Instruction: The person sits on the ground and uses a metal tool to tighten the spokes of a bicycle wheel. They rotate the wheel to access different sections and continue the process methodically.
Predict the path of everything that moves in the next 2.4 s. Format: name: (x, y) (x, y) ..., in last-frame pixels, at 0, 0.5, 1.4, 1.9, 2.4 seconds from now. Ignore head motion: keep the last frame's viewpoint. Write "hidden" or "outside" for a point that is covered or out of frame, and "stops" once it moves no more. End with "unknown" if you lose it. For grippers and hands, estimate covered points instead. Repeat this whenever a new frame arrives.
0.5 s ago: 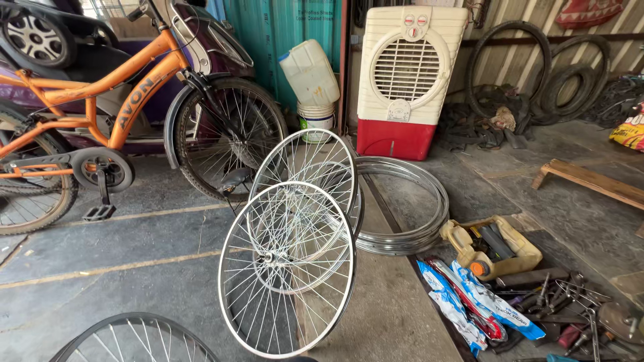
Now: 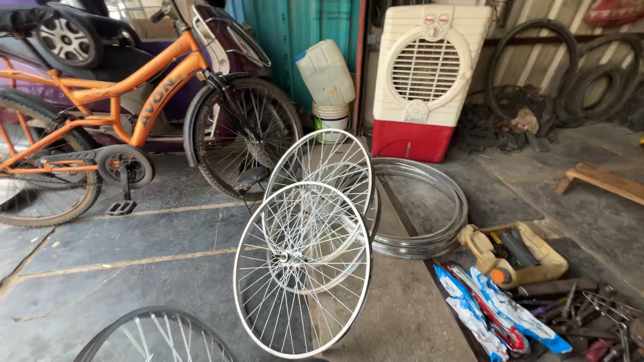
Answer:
spoked bicycle wheel with chrome rim: hidden outside outside (128, 355) outside

